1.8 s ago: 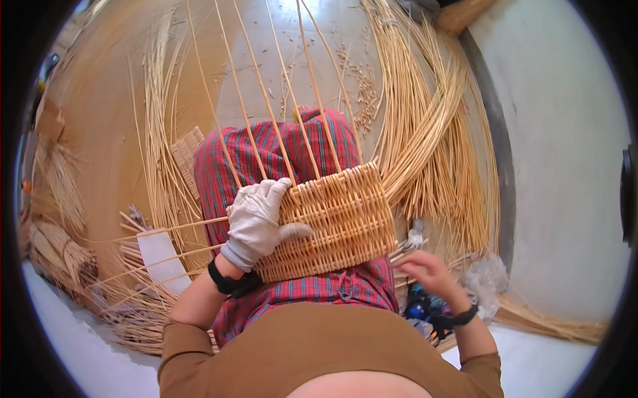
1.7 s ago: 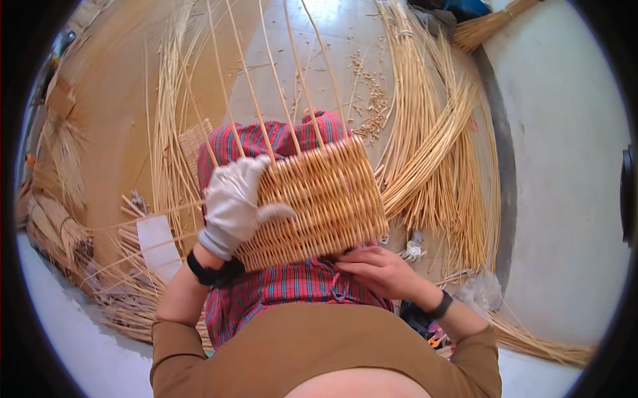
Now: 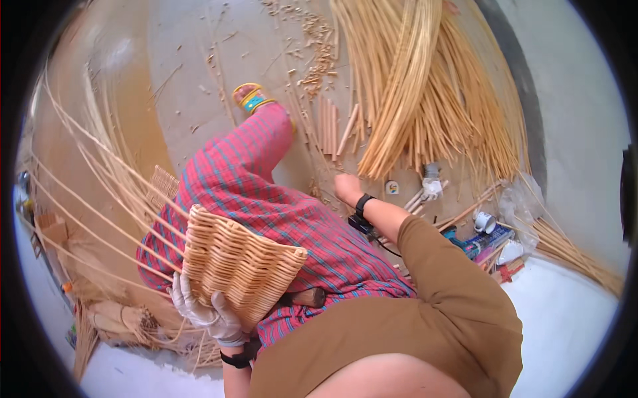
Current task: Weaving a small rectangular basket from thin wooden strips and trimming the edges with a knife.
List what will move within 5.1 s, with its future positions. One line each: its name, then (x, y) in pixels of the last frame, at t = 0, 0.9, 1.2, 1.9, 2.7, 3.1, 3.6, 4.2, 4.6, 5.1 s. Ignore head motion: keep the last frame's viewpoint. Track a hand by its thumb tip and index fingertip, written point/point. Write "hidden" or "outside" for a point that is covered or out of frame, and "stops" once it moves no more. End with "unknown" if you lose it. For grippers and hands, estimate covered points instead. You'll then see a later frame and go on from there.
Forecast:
woven rectangular basket base: (237, 269) (241, 261) (241, 258) (234, 263) (232, 262) (247, 252) (243, 256) (248, 253) (245, 252) (244, 256)
thin wooden strip: hidden hidden hidden hidden (420, 105) (449, 91) (333, 53) (257, 78) (324, 66) (313, 70)
left hand: (218, 292)/(181, 275) (224, 287)/(186, 273) (220, 283)/(185, 267) (215, 287)/(179, 267) (212, 288)/(177, 268) (219, 279)/(185, 263) (221, 277)/(186, 262) (239, 280)/(195, 260) (235, 279)/(192, 260) (235, 277)/(192, 259)
right hand: (335, 184)/(337, 186) (376, 114)/(386, 109) (372, 118)/(373, 120) (379, 146)/(391, 144) (396, 151)/(398, 156) (404, 142)/(402, 138) (269, 146)/(271, 138) (249, 160)/(249, 147) (249, 188)/(253, 175) (269, 188)/(262, 184)

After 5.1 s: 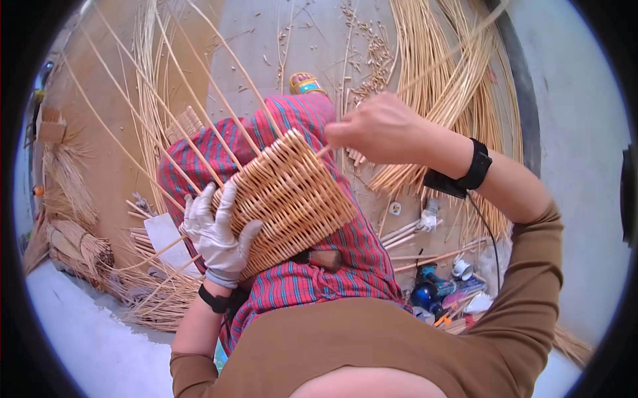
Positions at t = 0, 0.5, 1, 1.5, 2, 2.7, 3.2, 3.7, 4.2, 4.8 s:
woven rectangular basket base: (279, 202) (275, 203) (261, 203) (272, 191) (264, 190) (270, 189) (264, 191) (273, 193) (250, 195) (248, 195)
thin wooden strip: (419, 78) (364, 73) (320, 73) (337, 85) (367, 64) (350, 78) (337, 98) (331, 73) (325, 71) (359, 70)
thin wooden strip: hidden hidden hidden (429, 125) (429, 74) (399, 95) (405, 104) (366, 98) (370, 100) (406, 92)
left hand: (258, 220)/(226, 184) (245, 219)/(217, 185) (261, 244)/(238, 204) (283, 237)/(240, 186) (283, 235)/(235, 185) (283, 230)/(242, 181) (280, 232)/(241, 183) (290, 246)/(251, 187) (266, 238)/(248, 186) (315, 219)/(264, 158)
right hand: (343, 145)/(340, 139) (323, 143)/(316, 141) (390, 167)/(394, 170) (391, 143)/(390, 145) (358, 128)/(361, 126) (335, 160)/(341, 151) (322, 177)/(320, 174) (417, 163)/(419, 165) (403, 168)/(401, 172) (365, 173)/(371, 163)

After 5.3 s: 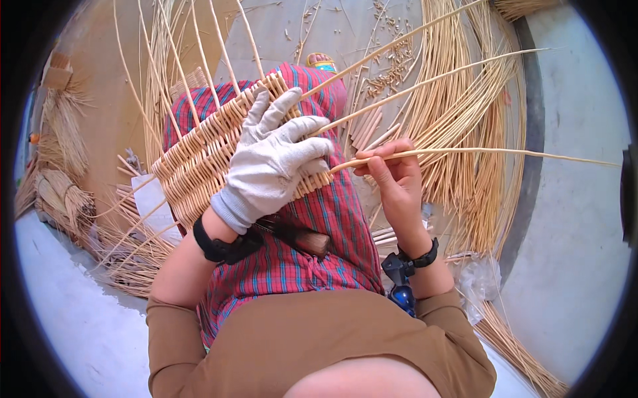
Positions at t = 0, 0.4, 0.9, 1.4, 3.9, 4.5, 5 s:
woven rectangular basket base: (235, 151) (237, 152) (235, 154) (238, 154) (279, 176) (271, 162) (271, 161)
wooden-handled knife: (299, 238) (299, 238) (299, 238) (299, 238) hidden (368, 177) (368, 178)
thin wooden strip: (384, 48) (393, 48) (402, 51) (394, 60) hidden (291, 7) (294, 11)
thin wooden strip: (429, 80) (432, 82) (436, 85) (425, 94) hidden (333, 13) (332, 22)
thin wooden strip: (474, 150) (470, 157) (455, 142) (458, 145) hidden (364, 27) (362, 36)
left hand: (325, 165)/(324, 142) (328, 158)/(321, 145) (323, 150)/(332, 132) (326, 192)/(304, 114) (321, 107)/(319, 75) (307, 94)/(311, 73) (306, 95)/(312, 75)
right hand: (371, 161)/(376, 153) (384, 162)/(389, 154) (349, 160)/(352, 154) (373, 160)/(370, 156) (561, 296)/(577, 276) (369, 208)/(364, 172) (380, 210)/(368, 178)

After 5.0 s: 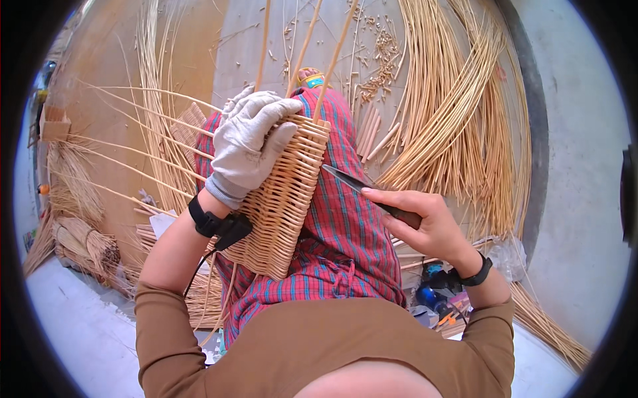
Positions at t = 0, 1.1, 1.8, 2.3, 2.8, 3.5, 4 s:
woven rectangular basket base: (274, 194) (264, 185) (268, 175) (268, 184) (275, 193) (272, 184) (275, 189)
wooden-handled knife: (369, 194) (365, 182) (361, 177) (359, 169) (364, 173) (380, 178) (380, 178)
thin wooden strip: (264, 45) (252, 53) (254, 55) (258, 41) (265, 29) (276, 11) outside
thin wooden strip: (304, 48) (292, 52) (297, 52) (302, 35) (307, 29) (314, 19) (316, 15)
thin wooden strip: (336, 55) (330, 48) (335, 46) (336, 35) (335, 34) stops
left hand: (295, 126)/(296, 104) (311, 188)/(318, 107) (311, 190)/(322, 118) (310, 188)/(322, 116) (302, 175)/(296, 100) (288, 195)/(271, 130) (286, 185)/(271, 128)
right hand: (386, 220)/(369, 193) (387, 204)/(360, 179) (378, 198)/(353, 172) (372, 197)/(343, 169) (367, 171)/(331, 158) (422, 163)/(422, 169) (438, 167)/(435, 166)

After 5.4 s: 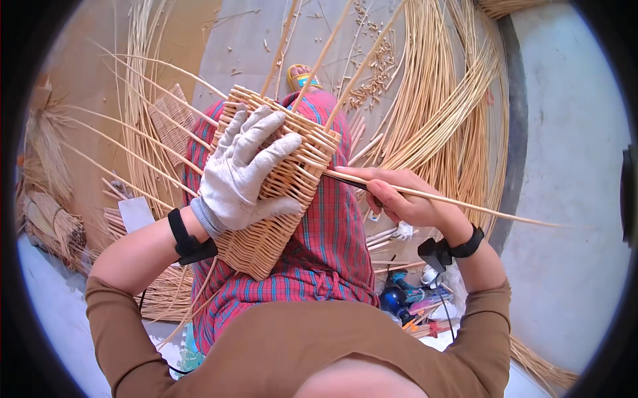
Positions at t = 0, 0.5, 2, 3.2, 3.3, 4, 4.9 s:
woven rectangular basket base: (274, 181) (264, 190) (274, 188) (273, 172) stops
wooden-handled knife: (357, 183) (346, 182) (349, 228) (372, 210) (372, 210) (372, 210) (356, 207)
thin wooden strip: (281, 45) (277, 33) (285, 59) (302, 21) (309, 18) (305, 41) (298, 36)
thin wooden strip: (323, 52) (324, 34) (324, 65) (342, 21) (348, 19) (334, 51) (337, 46)
thin wooden strip: (365, 62) (364, 45) (361, 74) (358, 32) (363, 30) (362, 62) (378, 49)
thin wooden strip: (449, 201) (426, 206) (440, 219) (436, 197) (447, 206) (460, 199) (469, 225)
thin wooden strip: hidden hidden hidden hidden hidden (469, 241) (433, 238)
left hand: (297, 207)/(298, 137) (292, 192)/(293, 131) (296, 223)/(321, 144) (281, 220)/(282, 143) (281, 219)/(282, 142) (294, 217)/(297, 144) (296, 217)/(301, 171)
right hand: (371, 185)/(343, 169) (348, 184)/(327, 160) (358, 246)/(342, 227) (363, 184)/(361, 181) (367, 183)/(370, 180) (425, 249)/(438, 241) (364, 213)/(350, 185)

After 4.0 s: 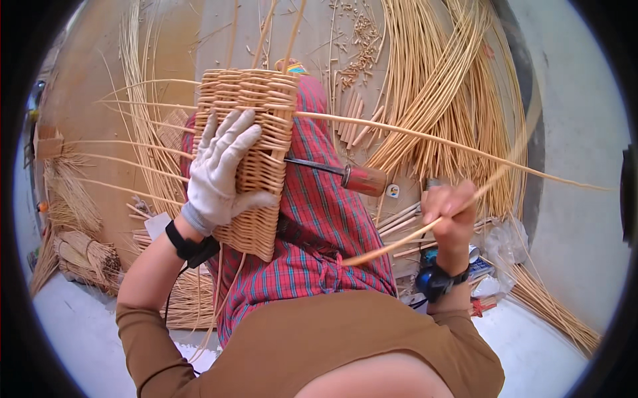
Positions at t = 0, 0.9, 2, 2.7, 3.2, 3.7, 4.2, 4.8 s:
woven rectangular basket base: (247, 161) (247, 160) (261, 163) (275, 150) (274, 153) (268, 157) (255, 165) (257, 167)
wooden-handled knife: (342, 173) (324, 175) (419, 173) hidden hidden hidden (352, 229) (339, 223)
thin wooden strip: (233, 35) (227, 33) hidden hidden hidden hidden (240, 23) (241, 35)
thin wooden strip: (264, 33) (263, 28) hidden hidden hidden hidden (277, 13) (276, 26)
thin wooden strip: (295, 33) (299, 14) hidden hidden hidden hidden (311, 17) (312, 21)
thin wooden strip: (454, 144) (465, 169) (408, 146) (412, 130) (414, 133) (405, 144) (457, 153) (472, 161)
thin wooden strip: (478, 194) (426, 195) (423, 210) (389, 173) (391, 176) (385, 192) (428, 214) (433, 216)
left hand: (275, 201)/(255, 127) (277, 201)/(266, 153) (301, 187)/(296, 135) (323, 168)/(307, 118) (324, 169)/(310, 120) (315, 182)/(306, 130) (283, 213)/(279, 138) (278, 218)/(274, 140)
right hand: (427, 212)/(441, 201) (341, 182)/(323, 156) (443, 163)/(417, 162) unknown

